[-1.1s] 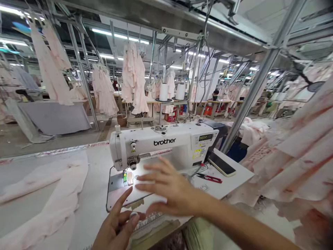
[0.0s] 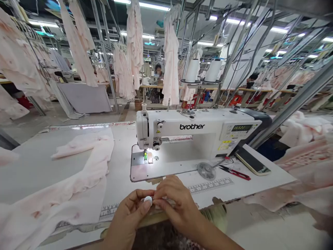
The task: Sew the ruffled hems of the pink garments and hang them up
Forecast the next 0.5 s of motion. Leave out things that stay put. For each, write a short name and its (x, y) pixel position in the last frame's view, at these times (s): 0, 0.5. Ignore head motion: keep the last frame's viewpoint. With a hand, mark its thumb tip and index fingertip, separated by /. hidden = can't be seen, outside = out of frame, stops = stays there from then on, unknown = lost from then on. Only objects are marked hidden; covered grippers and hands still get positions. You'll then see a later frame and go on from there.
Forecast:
right hand: (156, 198)/(156, 205) (160, 185)/(161, 190)

